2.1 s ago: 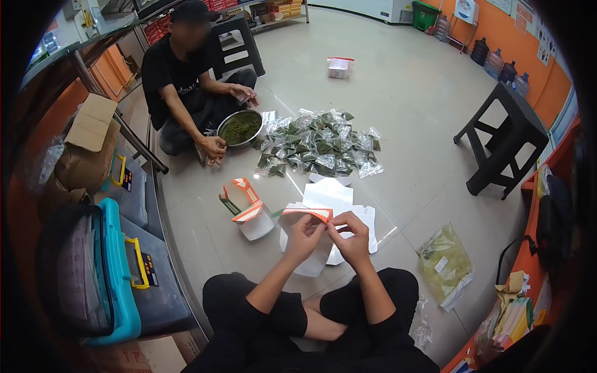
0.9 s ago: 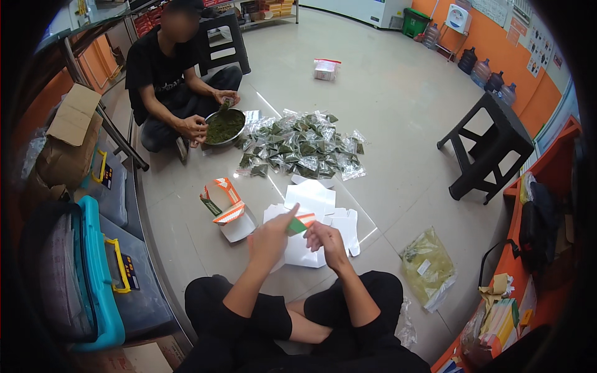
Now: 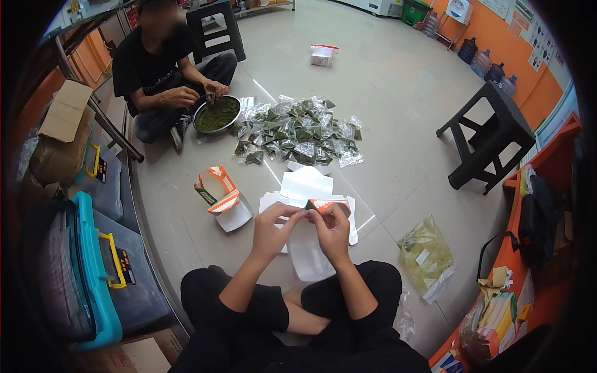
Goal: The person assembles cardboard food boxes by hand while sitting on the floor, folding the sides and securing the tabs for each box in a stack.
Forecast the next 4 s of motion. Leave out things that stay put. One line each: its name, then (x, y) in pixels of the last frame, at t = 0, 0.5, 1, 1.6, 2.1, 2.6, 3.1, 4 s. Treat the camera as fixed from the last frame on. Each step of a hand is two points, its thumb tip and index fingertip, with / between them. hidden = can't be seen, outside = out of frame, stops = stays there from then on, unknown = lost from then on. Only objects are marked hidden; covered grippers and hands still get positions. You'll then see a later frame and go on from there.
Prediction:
folded orange, green and white food box: (312, 242) (311, 239) (314, 247) (308, 318) (301, 339) (306, 312) (296, 336) (310, 338)
left hand: (302, 216)/(301, 211) (301, 217)/(303, 212) (301, 222)/(302, 215) (275, 314)/(273, 303) (280, 334)/(271, 326) (304, 319)/(302, 295) (282, 312)/(286, 314) (304, 295)/(307, 288)
right hand: (313, 212)/(316, 214) (313, 218)/(314, 217) (310, 222)/(315, 221) (300, 314)/(294, 309) (292, 335)/(288, 330) (303, 326)/(298, 304) (309, 321)/(306, 300) (339, 293)/(333, 297)

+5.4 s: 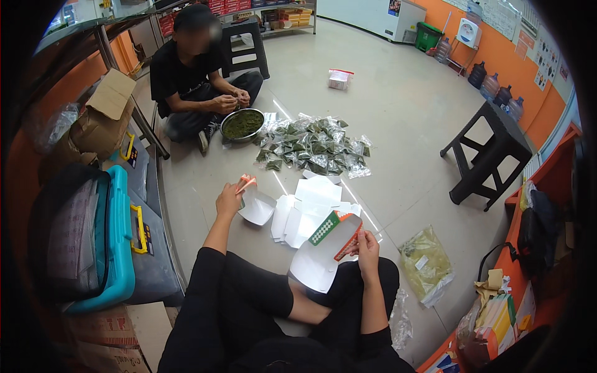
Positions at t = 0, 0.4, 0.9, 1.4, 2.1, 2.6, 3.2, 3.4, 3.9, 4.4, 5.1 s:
folded orange, green and white food box: (325, 250) (324, 248) (317, 248) (303, 228) (301, 217) (298, 221) (287, 206) (260, 195) (217, 200) (228, 203) (228, 203)
folded orange, green and white food box: (254, 201) (267, 189) (311, 234) (301, 223) (302, 212) (300, 216) (287, 201) (261, 191) (219, 196) (230, 200) (230, 200)
left hand: (244, 193)/(240, 188) (248, 179)/(241, 180) (310, 220)/(308, 216) (289, 200)/(297, 198) (292, 201)/(284, 192) (295, 207)/(291, 205) (277, 207)/(274, 205) (243, 198)/(237, 193) (215, 210)/(207, 220) (292, 227)/(275, 210) (300, 233)/(280, 211)
right hand: (362, 231)/(354, 234) (363, 230)/(355, 234) (347, 225)/(342, 222) (322, 205)/(322, 203) (326, 220)/(336, 216) (325, 222)/(327, 227) (317, 218)/(321, 223) (309, 217)/(310, 223) (291, 227)/(294, 235) (321, 234)/(345, 228) (309, 232)/(317, 228)

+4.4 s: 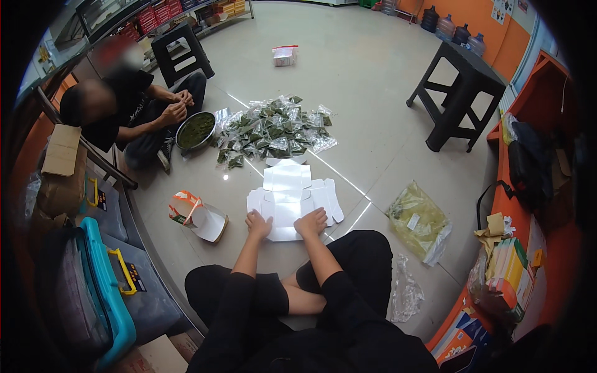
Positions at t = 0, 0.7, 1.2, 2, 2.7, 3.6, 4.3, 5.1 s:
flat white box blank with printed back: (286, 200) (274, 196) (243, 162) (227, 132) (240, 141) (244, 179) (242, 169) (242, 163)
left hand: (272, 219)/(250, 206) (280, 223)/(254, 206) (243, 191)/(248, 188) (251, 177)/(229, 182) (266, 207)/(265, 177) (271, 203)/(270, 199) (274, 198)/(272, 192) (266, 197)/(264, 195)
right hand: (301, 218)/(325, 206) (288, 220)/(296, 214) (295, 189)/(292, 186) (269, 209)/(268, 206) (284, 202)/(288, 209) (306, 190)/(303, 185) (297, 186)/(298, 176) (295, 193)/(302, 192)

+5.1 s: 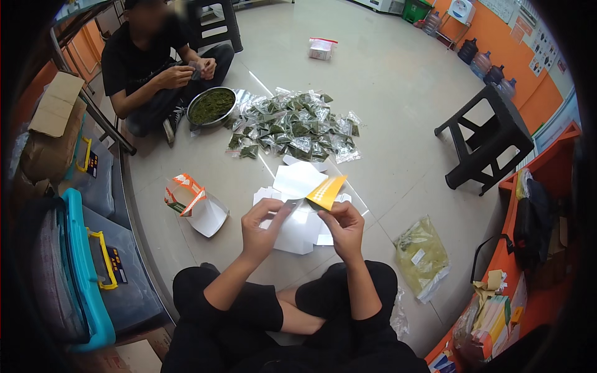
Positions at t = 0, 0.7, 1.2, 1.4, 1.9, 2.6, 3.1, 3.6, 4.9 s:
flat white box blank with printed back: (309, 207) (312, 202) (307, 205) (306, 208) (307, 207) (318, 213) (322, 213) (315, 194) (287, 199)
left hand: (287, 212)/(285, 209) (295, 219)/(298, 211) (289, 224)/(291, 220) (288, 228)/(289, 223) (292, 232)/(286, 226) (295, 229)/(293, 224) (295, 225)/(295, 218) (294, 223)/(293, 211) (260, 203)/(268, 205)
right hand: (321, 214)/(328, 214) (306, 220)/(308, 219) (304, 224)/(306, 221) (301, 227)/(303, 224) (304, 229)/(303, 224) (306, 226)/(304, 217) (305, 221)/(307, 208) (304, 218)/(307, 210) (328, 220)/(320, 221)

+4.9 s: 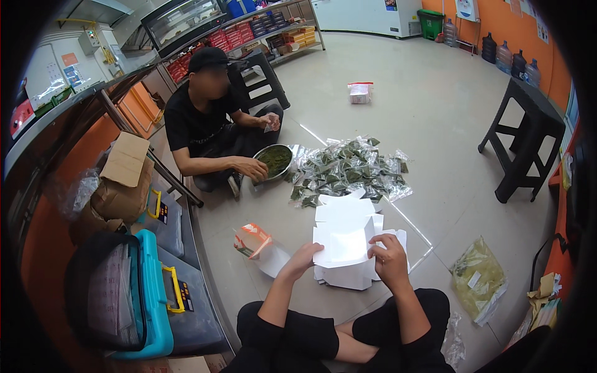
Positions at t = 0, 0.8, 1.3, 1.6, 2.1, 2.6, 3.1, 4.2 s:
flat white box blank with printed back: (345, 239) (353, 222) (377, 215) (397, 224) (358, 225) (358, 233) (366, 233) (352, 227)
left hand: (322, 244)/(329, 246) (344, 249)/(347, 246) (347, 249)/(351, 243) (349, 250)/(353, 236) (350, 255)/(350, 245) (350, 261)/(346, 251) (352, 259)/(351, 256) (354, 256)/(353, 255)
right hand: (381, 254)/(374, 255) (353, 265)/(361, 258) (360, 252)/(363, 256) (357, 256)/(361, 257) (359, 256)/(360, 257) (359, 259)/(363, 259) (356, 257)/(358, 259) (362, 251)/(361, 253)

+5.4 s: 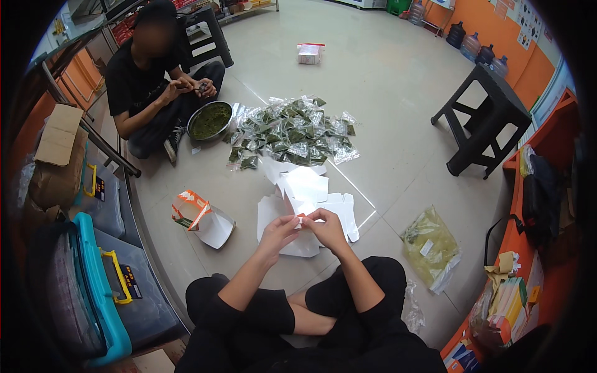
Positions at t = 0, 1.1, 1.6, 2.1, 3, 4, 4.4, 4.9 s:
flat white box blank with printed back: (295, 194) (306, 162) (294, 156) (300, 168) (320, 175) (286, 203) stops
left hand: (295, 219)/(294, 218) (294, 218)/(291, 216) (291, 218)/(292, 217) (294, 222)/(295, 219) (302, 224)/(297, 209) (303, 365)/(331, 338) (212, 316)/(311, 324) (206, 320)/(328, 347)
right hand: (304, 218)/(305, 219) (302, 218)/(303, 217) (303, 220)/(305, 218) (306, 223)/(305, 216) (304, 220)/(304, 216) (305, 247)/(305, 246) (303, 247)/(302, 246) (295, 251)/(299, 243)

